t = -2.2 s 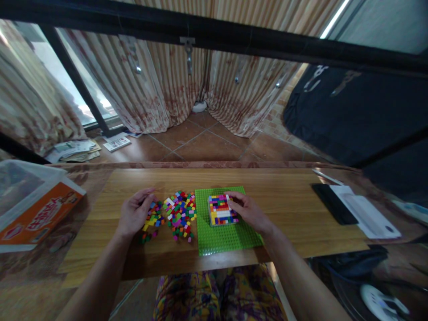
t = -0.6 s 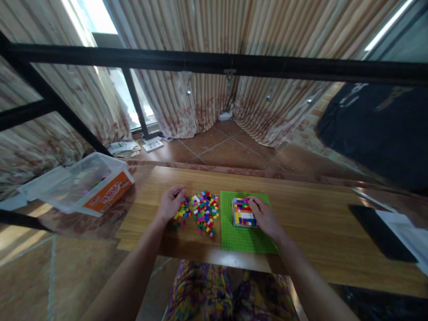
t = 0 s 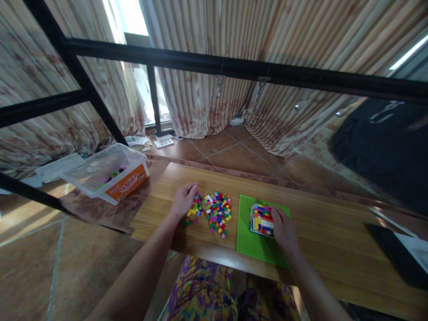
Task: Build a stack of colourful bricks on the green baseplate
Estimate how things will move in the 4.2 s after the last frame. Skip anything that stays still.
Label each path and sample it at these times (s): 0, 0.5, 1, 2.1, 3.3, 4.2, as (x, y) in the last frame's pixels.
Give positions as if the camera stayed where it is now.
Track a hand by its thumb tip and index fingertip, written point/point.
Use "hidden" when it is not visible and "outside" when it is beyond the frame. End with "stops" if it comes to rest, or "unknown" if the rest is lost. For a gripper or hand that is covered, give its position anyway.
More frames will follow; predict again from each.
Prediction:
white brick: (209, 199) (209, 199) (209, 199) (213, 205) (235, 215) (231, 221)
right hand: (273, 210)/(265, 210) (222, 202)/(216, 196) (211, 201)/(208, 196) (212, 205)/(213, 207) (230, 216)/(229, 213) (227, 227)/(227, 221)

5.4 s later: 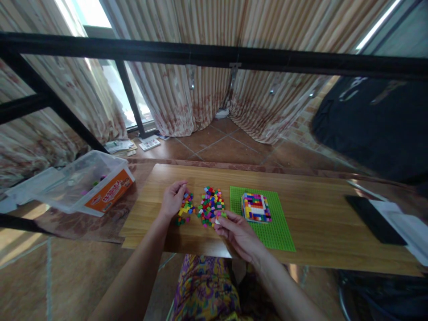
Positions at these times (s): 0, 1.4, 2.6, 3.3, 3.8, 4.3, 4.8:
white brick: (218, 214) (216, 213) (213, 208) (211, 204) (211, 205) (256, 197) (267, 196)
right hand: (219, 219)/(216, 216) (213, 212)/(212, 208) (212, 208)/(212, 204) (208, 203)/(208, 200) (210, 200)/(208, 199) (260, 200)/(258, 196) (270, 197)/(267, 198)

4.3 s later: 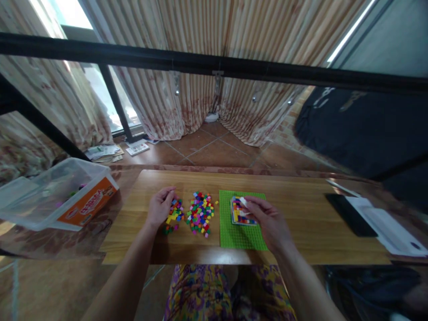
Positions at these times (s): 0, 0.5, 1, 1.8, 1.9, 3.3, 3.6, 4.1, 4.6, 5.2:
white brick: (243, 201) (255, 198) (256, 200) stops
right hand: (247, 203)/(245, 199) (257, 200)/(255, 201) (257, 200)/(252, 201) (256, 201)/(251, 198) (255, 201)/(249, 199) (253, 205)/(248, 200) (253, 205)/(248, 200) (245, 208)/(241, 206) (193, 231)/(190, 226) (205, 217)/(203, 215)

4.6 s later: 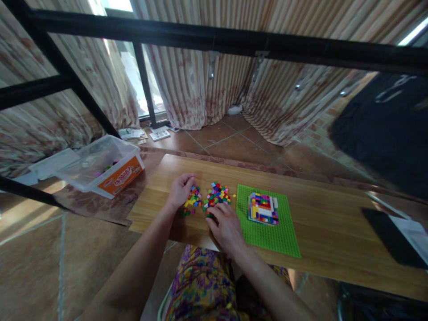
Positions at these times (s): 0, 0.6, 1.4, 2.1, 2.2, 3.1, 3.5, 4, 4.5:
small dark brick: hidden hidden (215, 207) (266, 202) (280, 202) (273, 197) (272, 196) (278, 197) (275, 195)
right hand: (209, 218)/(206, 213) (221, 206)/(219, 204) (215, 208)/(214, 208) (271, 206)/(266, 203) (282, 203)/(278, 202) (277, 199)/(273, 196) (276, 198)/(273, 195) (280, 199)/(275, 196) (277, 195)/(270, 193)

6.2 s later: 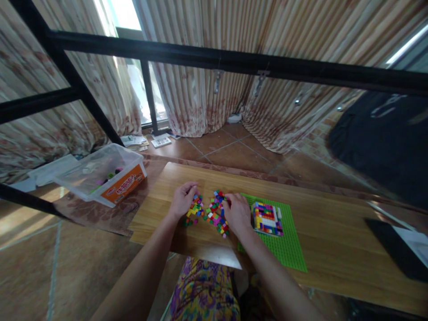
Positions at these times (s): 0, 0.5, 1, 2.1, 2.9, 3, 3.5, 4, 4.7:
small purple brick: (224, 198) (232, 214) (284, 220) (277, 212) (279, 211) (279, 212) (279, 210) (280, 213) hidden
right hand: (226, 200)/(224, 198) (234, 217)/(228, 212) (286, 226)/(281, 219) (281, 215)/(277, 211) (282, 216)/(275, 211) (283, 216)/(276, 211) (282, 216)/(275, 211) (284, 217)/(277, 212) (281, 208)/(275, 209)

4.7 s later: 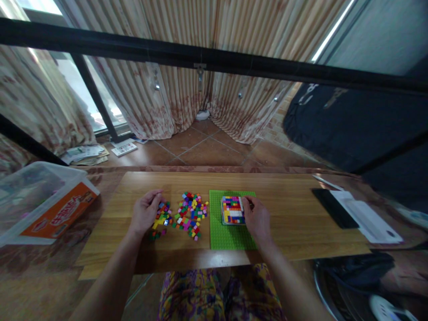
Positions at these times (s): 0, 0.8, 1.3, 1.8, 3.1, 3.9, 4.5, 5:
small magenta brick: hidden hidden (186, 226) (187, 223) (178, 242) (184, 243) stops
left hand: (163, 195)/(164, 192) (162, 196)/(165, 193) (159, 193)/(166, 194) (161, 193)/(168, 199) (180, 241)/(179, 243) (186, 238)/(185, 242) (183, 233)/(184, 236) (184, 231)/(186, 237)
right hand: (245, 199)/(242, 200) (207, 216)/(203, 215) (187, 226)/(187, 222) (189, 224)/(188, 224) (196, 227)/(192, 226) (185, 237)/(183, 237) (195, 221)/(189, 218) (185, 232)/(181, 232)

